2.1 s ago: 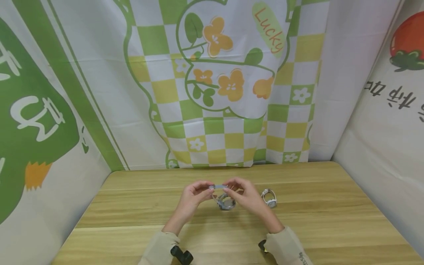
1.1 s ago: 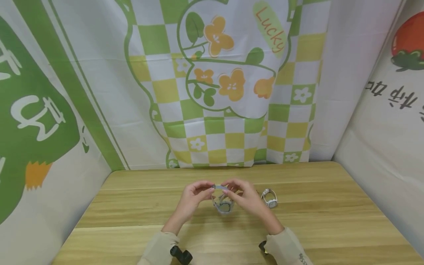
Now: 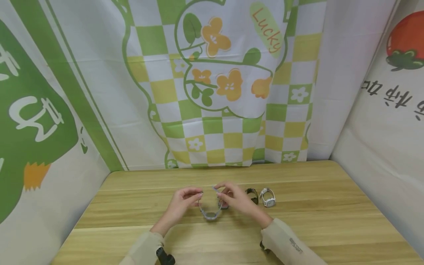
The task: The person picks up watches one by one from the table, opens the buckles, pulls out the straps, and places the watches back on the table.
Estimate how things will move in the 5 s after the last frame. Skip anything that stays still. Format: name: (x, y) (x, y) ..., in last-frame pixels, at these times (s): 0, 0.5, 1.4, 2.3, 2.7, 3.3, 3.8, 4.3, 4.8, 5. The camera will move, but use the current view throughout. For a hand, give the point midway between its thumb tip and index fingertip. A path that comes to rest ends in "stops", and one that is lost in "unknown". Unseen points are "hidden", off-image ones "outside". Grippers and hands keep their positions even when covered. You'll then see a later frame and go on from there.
left hand: (196, 191) (196, 191) (195, 188) (194, 188) (194, 189) (195, 189) (203, 185) (214, 187) (218, 191) (218, 191)
right hand: (211, 190) (208, 190) (207, 184) (206, 186) (206, 187) (209, 186) (219, 183) (224, 185) (223, 190) (223, 191)

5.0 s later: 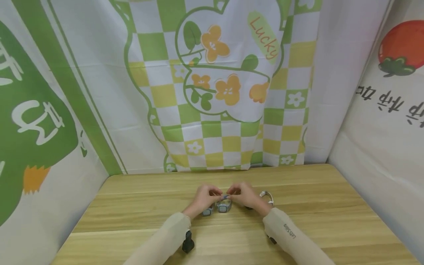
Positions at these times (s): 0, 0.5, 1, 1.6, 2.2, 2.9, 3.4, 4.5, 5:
right hand: (221, 194) (222, 195) (223, 195) (224, 191) stops

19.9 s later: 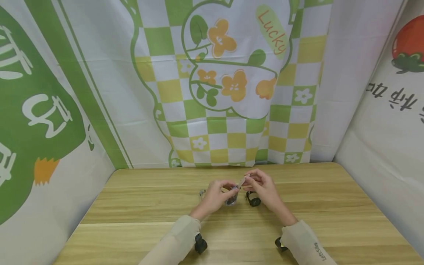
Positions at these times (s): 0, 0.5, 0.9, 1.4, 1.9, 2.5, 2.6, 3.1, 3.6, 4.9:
left hand: (233, 187) (233, 184) (231, 185) (226, 181) (223, 178) (222, 178) (222, 178) (224, 179) (222, 178) (228, 182)
right hand: (239, 175) (238, 175) (240, 174) (239, 179) (233, 184) (231, 185) (231, 185) (233, 186) (236, 186) (230, 183)

